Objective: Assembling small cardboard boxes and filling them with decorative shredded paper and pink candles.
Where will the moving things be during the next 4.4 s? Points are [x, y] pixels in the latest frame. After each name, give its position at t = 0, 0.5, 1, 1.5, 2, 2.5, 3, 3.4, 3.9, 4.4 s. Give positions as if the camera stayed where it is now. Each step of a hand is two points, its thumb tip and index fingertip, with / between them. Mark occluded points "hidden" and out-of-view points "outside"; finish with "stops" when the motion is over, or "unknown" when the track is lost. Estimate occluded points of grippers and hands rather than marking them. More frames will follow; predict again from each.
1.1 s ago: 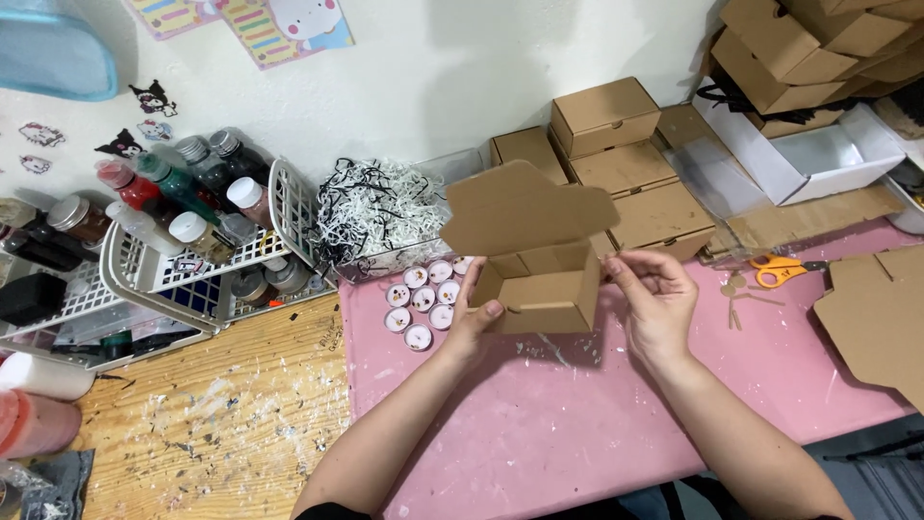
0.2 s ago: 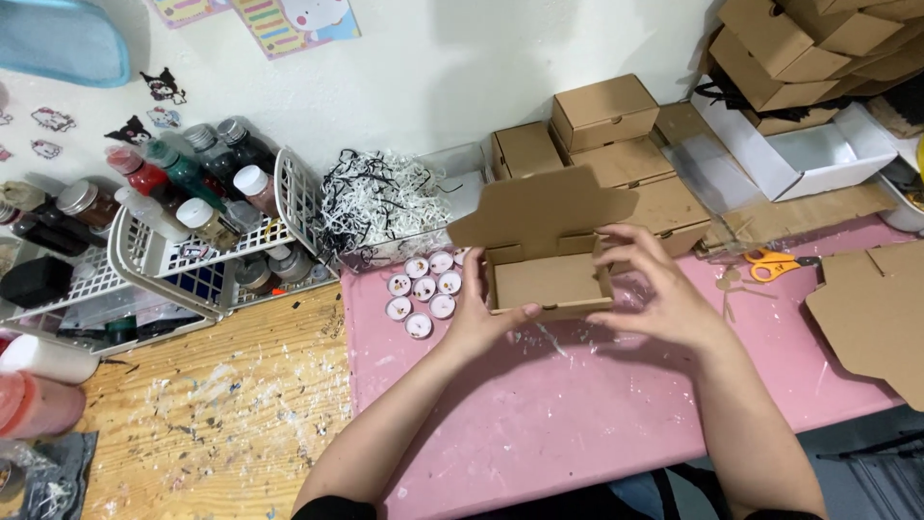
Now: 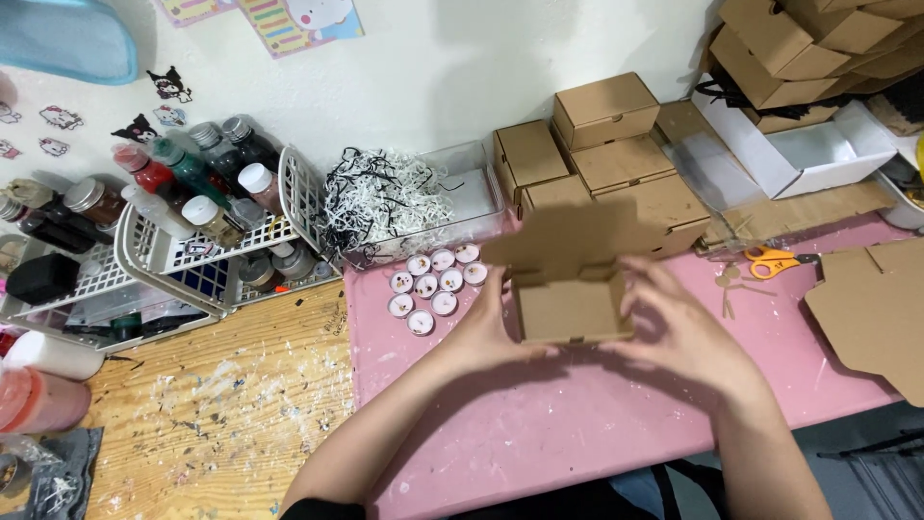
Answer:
small open cardboard box: [569, 286] [536, 304] [533, 323] stops
clump of white shredded paper: hidden hidden hidden hidden [443, 187] [468, 154] [570, 173] [583, 310] [528, 325] [547, 356]
left hand: [553, 358]/[517, 259] [498, 363]/[474, 308] [489, 333]/[463, 293] [451, 225]/[428, 191] [438, 202]/[433, 196] [430, 194]/[426, 185] [430, 221]/[420, 188] [434, 230]/[439, 204] [503, 320]/[512, 307] [529, 367]/[529, 339]
right hand: [607, 352]/[628, 320] [569, 368]/[574, 327] [475, 249]/[476, 228] [444, 216]/[440, 184] [451, 177]/[449, 172] [499, 134]/[494, 130] [612, 156]/[597, 146] [628, 293]/[603, 282] [545, 311]/[543, 308] [565, 357]/[548, 337]

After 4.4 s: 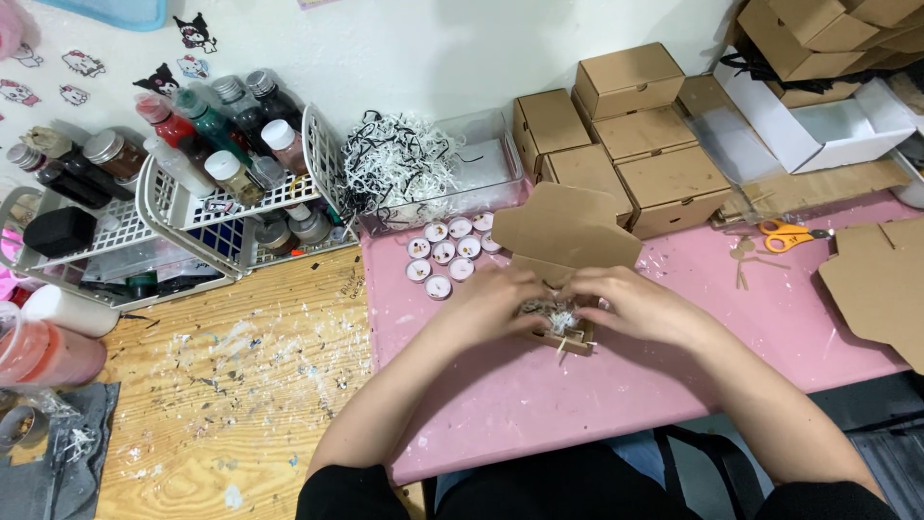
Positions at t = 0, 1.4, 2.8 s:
left hand: [542, 327]/[543, 302] [537, 336]/[535, 323] [554, 315]/[538, 311]
right hand: [579, 318]/[562, 299] [592, 364]/[579, 337] [584, 327]/[573, 308]

